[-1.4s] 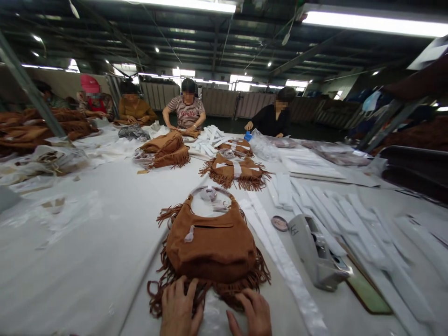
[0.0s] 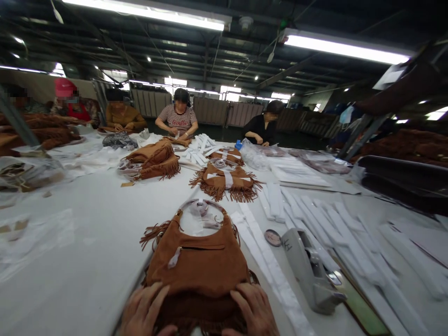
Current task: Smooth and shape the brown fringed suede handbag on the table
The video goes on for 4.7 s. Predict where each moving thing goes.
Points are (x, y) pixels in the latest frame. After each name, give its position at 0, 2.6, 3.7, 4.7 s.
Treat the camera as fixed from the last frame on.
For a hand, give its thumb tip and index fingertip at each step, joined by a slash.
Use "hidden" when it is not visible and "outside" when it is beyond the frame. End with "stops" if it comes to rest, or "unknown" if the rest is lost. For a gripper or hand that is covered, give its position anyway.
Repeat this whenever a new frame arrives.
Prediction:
brown fringed suede handbag: (198, 266) (214, 257) (210, 255) (204, 263)
right hand: (228, 329)/(233, 294) (253, 282)/(250, 286) (236, 272)/(235, 270) (252, 290)/(248, 290)

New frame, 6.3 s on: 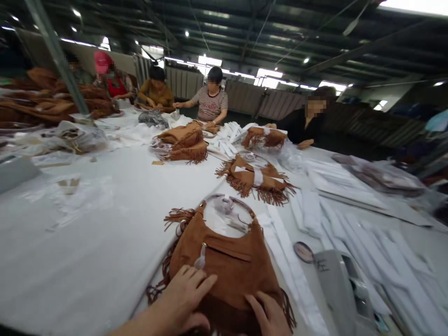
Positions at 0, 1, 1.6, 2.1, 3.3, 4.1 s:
brown fringed suede handbag: (223, 269) (225, 276) (226, 274) (223, 274) (224, 273) (226, 278)
left hand: (208, 332)/(219, 279) (198, 301)/(202, 306) (225, 319)/(227, 305) (270, 326)/(265, 315) (257, 304)/(255, 307) (213, 312)/(218, 311)
right hand: (248, 329)/(248, 297) (284, 323)/(288, 302) (278, 334)/(275, 290) (289, 300)/(278, 311) (262, 312)/(266, 312) (244, 324)/(242, 316)

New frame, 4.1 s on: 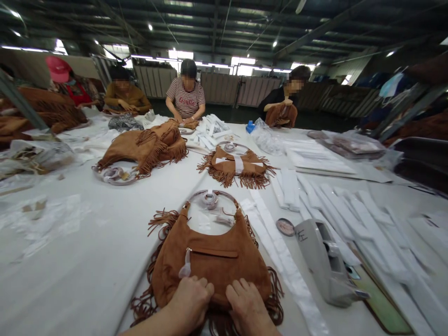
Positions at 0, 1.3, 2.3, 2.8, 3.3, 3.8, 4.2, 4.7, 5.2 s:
brown fringed suede handbag: (211, 266) (209, 267) (207, 270) (208, 267) (206, 270) (202, 270) (208, 266) (209, 263) (207, 270)
left hand: (200, 300)/(206, 298) (164, 290)/(163, 287) (173, 287)/(166, 292) (178, 271)/(170, 282) (180, 268)/(170, 279) (171, 272)/(167, 275) (209, 285)/(215, 264) (186, 274)/(199, 263) (191, 279)/(205, 268)
right hand: (233, 304)/(229, 297) (239, 292)/(230, 290) (236, 294)/(239, 294) (230, 274)/(238, 282) (233, 268)/(234, 272) (231, 270)/(222, 267) (233, 269)/(222, 266) (234, 268)/(223, 264) (231, 270)/(221, 267)

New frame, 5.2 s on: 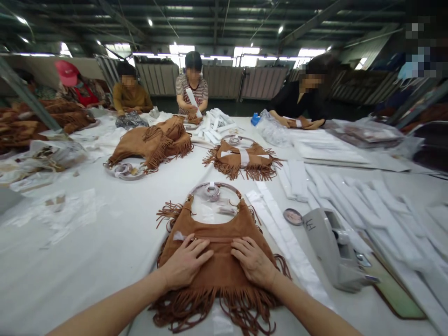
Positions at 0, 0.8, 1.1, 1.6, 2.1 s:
left hand: (202, 264)/(215, 254) (218, 273)/(231, 261) (219, 272)/(231, 261) (219, 269)/(231, 260) (212, 271)/(226, 268)
right hand: (240, 256)/(231, 253) (213, 222)/(217, 220) (219, 220)/(222, 220) (222, 199)/(223, 201) (227, 298)/(229, 272)

